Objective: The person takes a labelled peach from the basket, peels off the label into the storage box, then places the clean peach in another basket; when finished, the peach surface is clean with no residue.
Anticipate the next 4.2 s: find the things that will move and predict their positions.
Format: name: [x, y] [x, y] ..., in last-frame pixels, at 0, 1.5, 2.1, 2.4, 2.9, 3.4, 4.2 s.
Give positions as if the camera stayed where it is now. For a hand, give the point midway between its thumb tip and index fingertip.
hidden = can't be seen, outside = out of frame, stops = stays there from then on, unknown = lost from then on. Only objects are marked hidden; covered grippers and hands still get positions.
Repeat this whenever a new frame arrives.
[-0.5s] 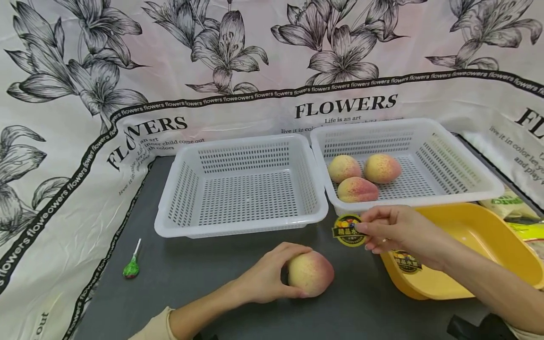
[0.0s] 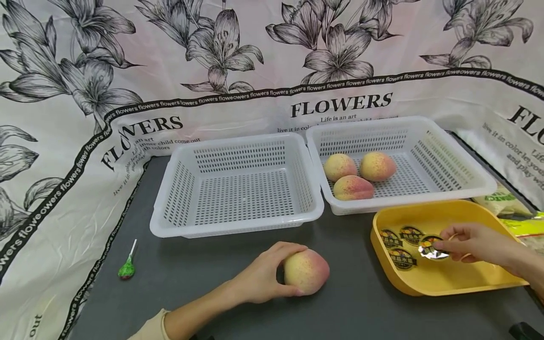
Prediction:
round yellow and black fruit label: [433, 247] [428, 264] stops
yellow and pink peach: [306, 272] [306, 272] [304, 271] [303, 272] [302, 272] [302, 272] [344, 221]
left hand: [308, 268] [307, 269] [299, 261] [269, 238] [157, 184] [172, 194] [173, 194]
right hand: [435, 243] [398, 230] [327, 245] [310, 255] [304, 260] [305, 259] [351, 207]

